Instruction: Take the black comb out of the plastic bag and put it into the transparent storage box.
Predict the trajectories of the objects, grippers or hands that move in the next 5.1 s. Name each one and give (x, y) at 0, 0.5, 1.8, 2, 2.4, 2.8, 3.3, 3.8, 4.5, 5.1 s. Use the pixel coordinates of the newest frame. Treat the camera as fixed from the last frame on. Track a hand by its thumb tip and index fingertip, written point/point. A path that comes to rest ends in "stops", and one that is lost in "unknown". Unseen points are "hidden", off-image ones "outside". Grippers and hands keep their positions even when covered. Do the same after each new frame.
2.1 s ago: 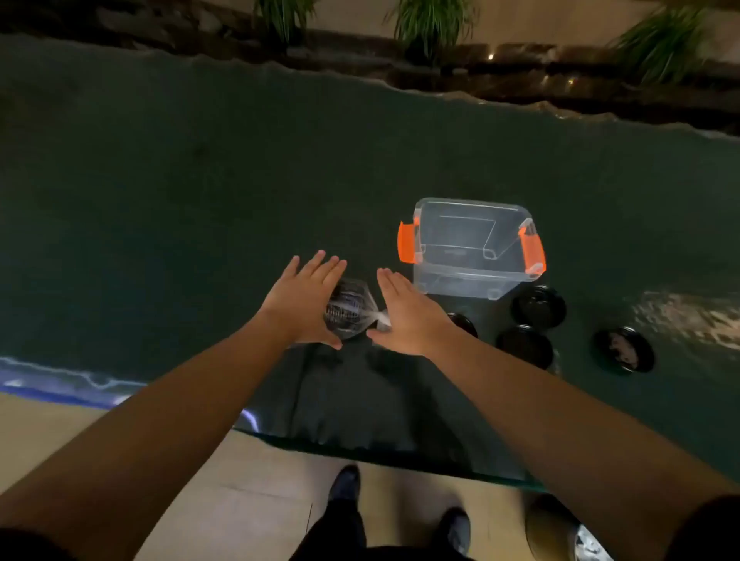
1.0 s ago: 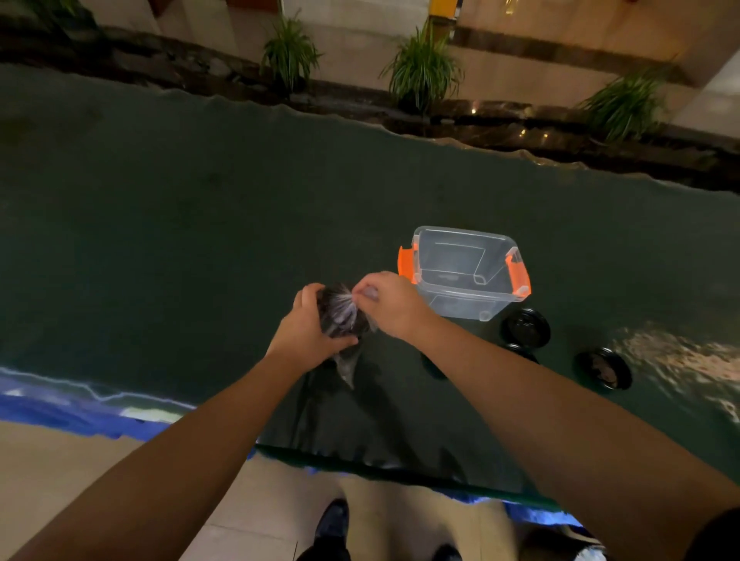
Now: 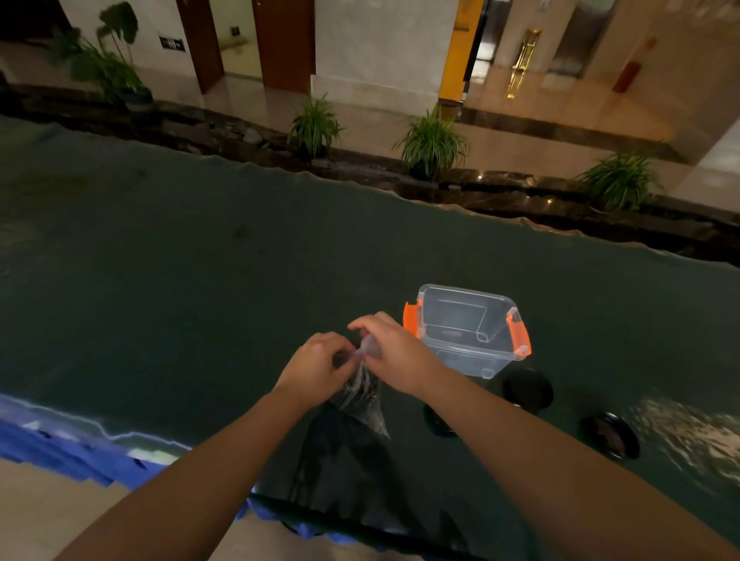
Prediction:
clear plastic bag: (360, 385) (357, 382) (359, 385) (359, 385) (360, 389) (362, 378) (362, 371) (361, 370) (376, 368) (353, 423)
stack of black lids: (354, 379) (353, 383) (356, 378) (356, 379) (360, 382) (356, 373) (355, 369) (351, 372) (372, 366) (357, 417)
stack of black lids: hidden hidden hidden hidden hidden hidden hidden hidden (351, 364) (329, 384)
left hand: (356, 361)/(353, 362) (345, 361)/(337, 360) (361, 325)/(345, 340) (365, 330)/(339, 339) (330, 361)/(342, 359) (329, 408)/(323, 332) (353, 366)/(347, 312) (315, 419)/(298, 352) (367, 410)/(362, 346) (323, 418)/(351, 370)
right hand: (361, 353)/(349, 326) (355, 360)/(367, 346) (367, 348)/(382, 341) (380, 337)/(373, 337) (399, 362)/(390, 366) (411, 373)/(383, 311) (379, 362)/(362, 352) (355, 399)/(334, 325) (373, 421)/(373, 321) (368, 450)/(384, 395)

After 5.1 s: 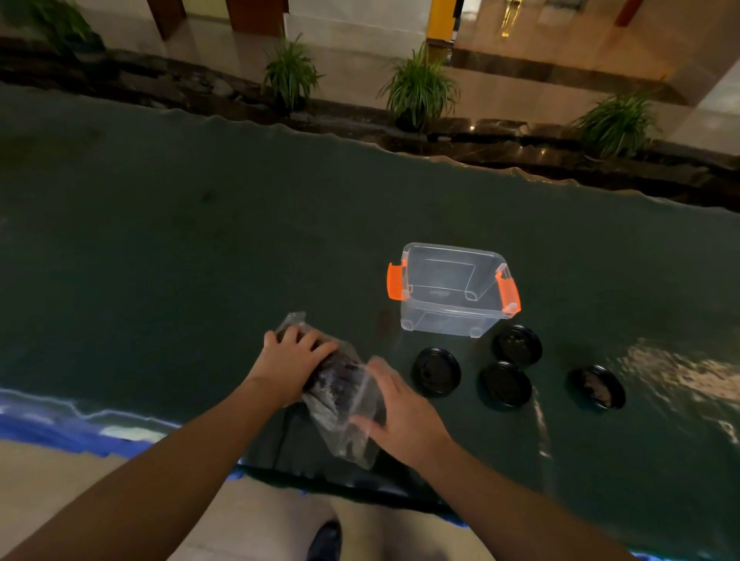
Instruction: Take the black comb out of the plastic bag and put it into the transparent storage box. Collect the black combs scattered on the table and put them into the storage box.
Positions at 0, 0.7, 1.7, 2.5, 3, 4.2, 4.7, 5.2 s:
clear plastic bag: (335, 391) (338, 382) (329, 370) (324, 371) (326, 368) (332, 356) (339, 334) (355, 324)
stack of black lids: (341, 384) (337, 377) (337, 365) (333, 363) (334, 362) (361, 375) (402, 361) (459, 272)
stack of black lids: (310, 353) (311, 349) (301, 346) (299, 344) (302, 343) (311, 334) (310, 317) (313, 317)
left hand: (306, 387)/(333, 337) (325, 396)/(312, 322) (309, 365)/(295, 327) (300, 360)/(295, 327) (312, 358)/(297, 328) (306, 352)/(301, 318) (314, 336)/(298, 303) (336, 341)/(292, 297)
right hand: (351, 418)/(367, 362) (367, 405)/(349, 363) (348, 379)/(329, 343) (351, 395)/(323, 367) (349, 390)/(319, 347) (377, 381)/(344, 349) (413, 374)/(388, 330) (477, 283)/(445, 250)

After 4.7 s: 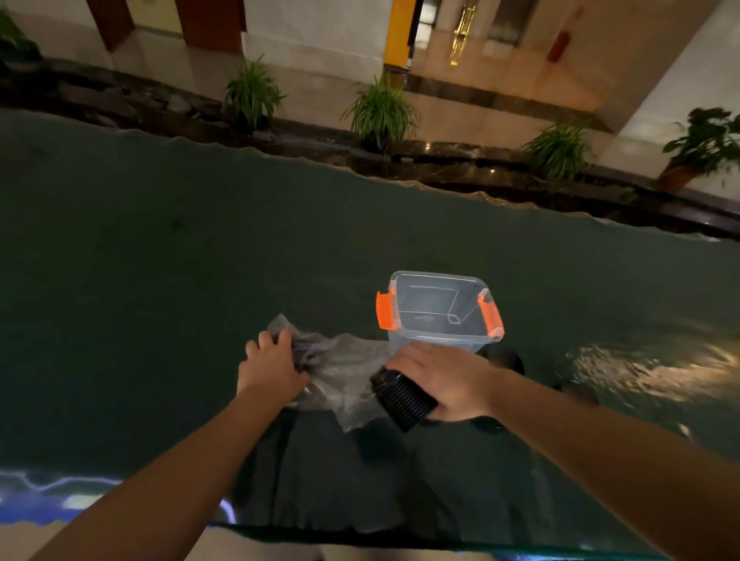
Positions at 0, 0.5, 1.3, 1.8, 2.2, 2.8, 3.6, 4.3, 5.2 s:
clear plastic bag: (333, 370) (351, 360) (350, 360) (350, 360) (349, 363) (331, 360) (332, 360) (324, 360) (322, 364)
stack of black lids: (405, 397) (449, 302) (415, 322) (421, 318) (423, 315) (423, 315) (423, 315) (423, 315) (430, 316)
stack of black lids: (301, 353) (306, 354) (303, 351) (303, 351) (306, 351) (303, 352) (305, 358) (346, 365) (476, 309)
left hand: (307, 374)/(288, 339) (333, 379)/(282, 334) (317, 411)/(268, 373) (322, 378)/(276, 334) (333, 367)/(292, 318) (323, 385)/(286, 335) (319, 385)/(282, 341) (310, 383)/(267, 334) (449, 339)/(430, 291)
right hand: (417, 410)/(388, 366) (467, 312)/(435, 280) (425, 319)/(397, 307) (442, 327)/(410, 299) (406, 361)/(392, 332) (362, 378)/(335, 355) (307, 379)/(302, 325) (355, 378)/(328, 342) (501, 313)/(468, 288)

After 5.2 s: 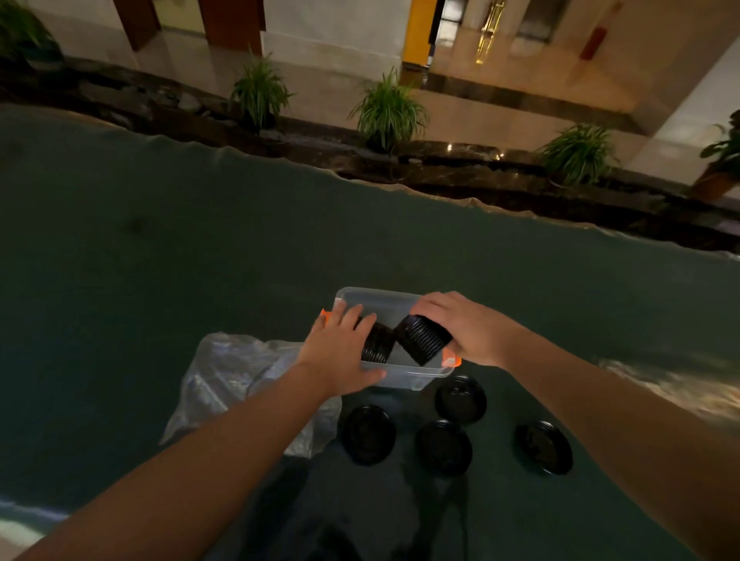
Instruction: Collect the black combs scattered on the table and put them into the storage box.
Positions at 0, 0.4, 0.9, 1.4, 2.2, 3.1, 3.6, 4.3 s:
stack of black lids: (371, 341) (371, 333) (365, 330) (359, 333) (360, 331) (364, 337) stops
stack of black lids: (422, 337) (420, 333) (411, 342) (395, 343) (395, 341) (401, 339) stops
left hand: (385, 370)/(372, 313) (397, 384)/(393, 346) (395, 386)/(388, 336) (392, 387)/(395, 340) (394, 388)/(404, 345) (385, 394)/(375, 312) (399, 448)/(393, 366) (389, 468)/(368, 407)
right hand: (449, 343)/(411, 312) (443, 332)/(402, 318) (432, 331)/(390, 324) (418, 332)/(396, 316) (417, 334)/(401, 316) (418, 377)/(440, 312) (487, 446)/(519, 374) (536, 477)/(538, 416)

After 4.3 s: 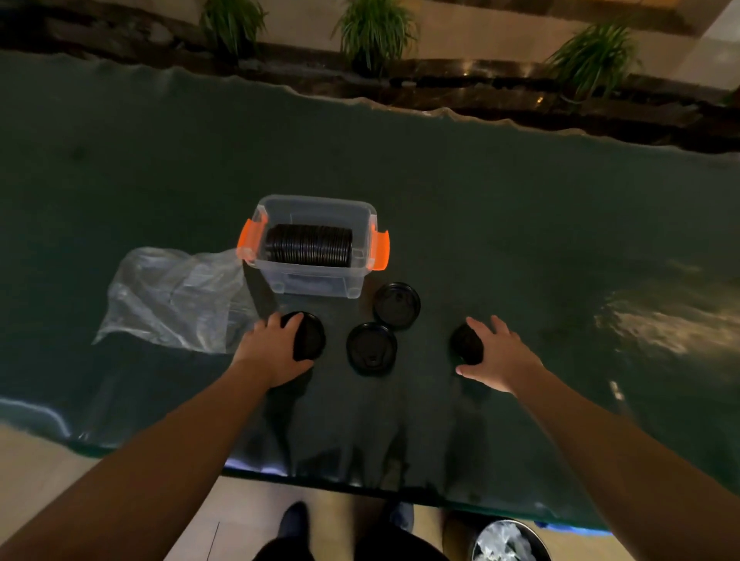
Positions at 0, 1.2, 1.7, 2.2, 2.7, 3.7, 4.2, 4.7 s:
round black lid: (301, 337) (376, 346) (366, 342) (362, 342) (352, 346) hidden hidden hidden
round black lid: (371, 348) (371, 348) (366, 346) (363, 346) (353, 351) hidden hidden hidden
round black lid: (395, 305) (395, 305) (392, 303) (391, 307) (381, 318) hidden hidden hidden
round black lid: (474, 344) (427, 296) (392, 299) (392, 303) (381, 315) (366, 336) (376, 316) (350, 242)
left hand: (313, 363)/(298, 312) (396, 375)/(361, 315) (388, 361)/(349, 318) (379, 368)/(343, 311) (372, 383)/(334, 314) (316, 322)/(314, 270) (336, 258)/(345, 233) (354, 246)/(358, 244)
right hand: (458, 369)/(470, 316) (407, 323)/(429, 270) (379, 325)/(397, 270) (375, 324)/(398, 281) (369, 347)/(380, 293) (369, 367)/(355, 332) (365, 354)/(365, 315) (332, 278)/(338, 247)

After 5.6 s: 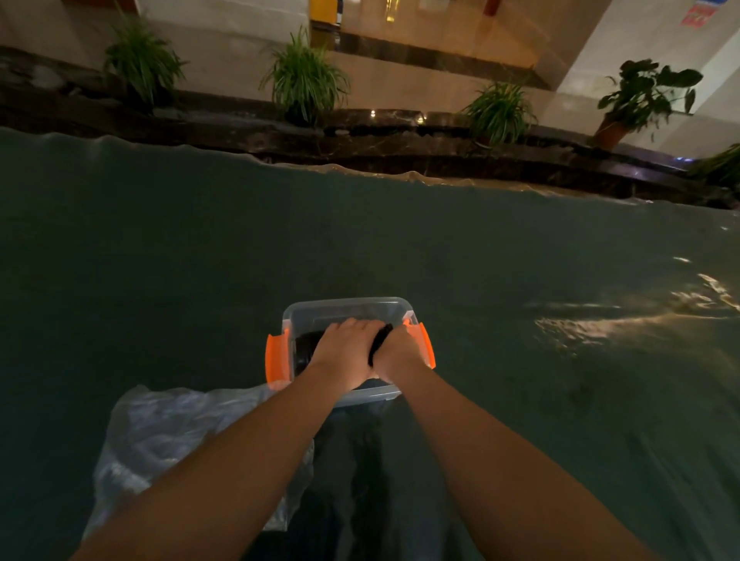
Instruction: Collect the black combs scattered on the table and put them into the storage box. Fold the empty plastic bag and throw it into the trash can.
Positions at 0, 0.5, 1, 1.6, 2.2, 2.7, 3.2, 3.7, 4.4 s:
clear plastic bag: (199, 457) (199, 457) (199, 457) (199, 457) (207, 455) (212, 459) (209, 468) outside outside
left hand: (381, 357)/(384, 325) (374, 363)/(377, 317) (278, 404)/(232, 306) (166, 505)/(133, 412) (199, 515)/(191, 407) (191, 435)/(184, 387) (200, 417)/(193, 425) outside unknown

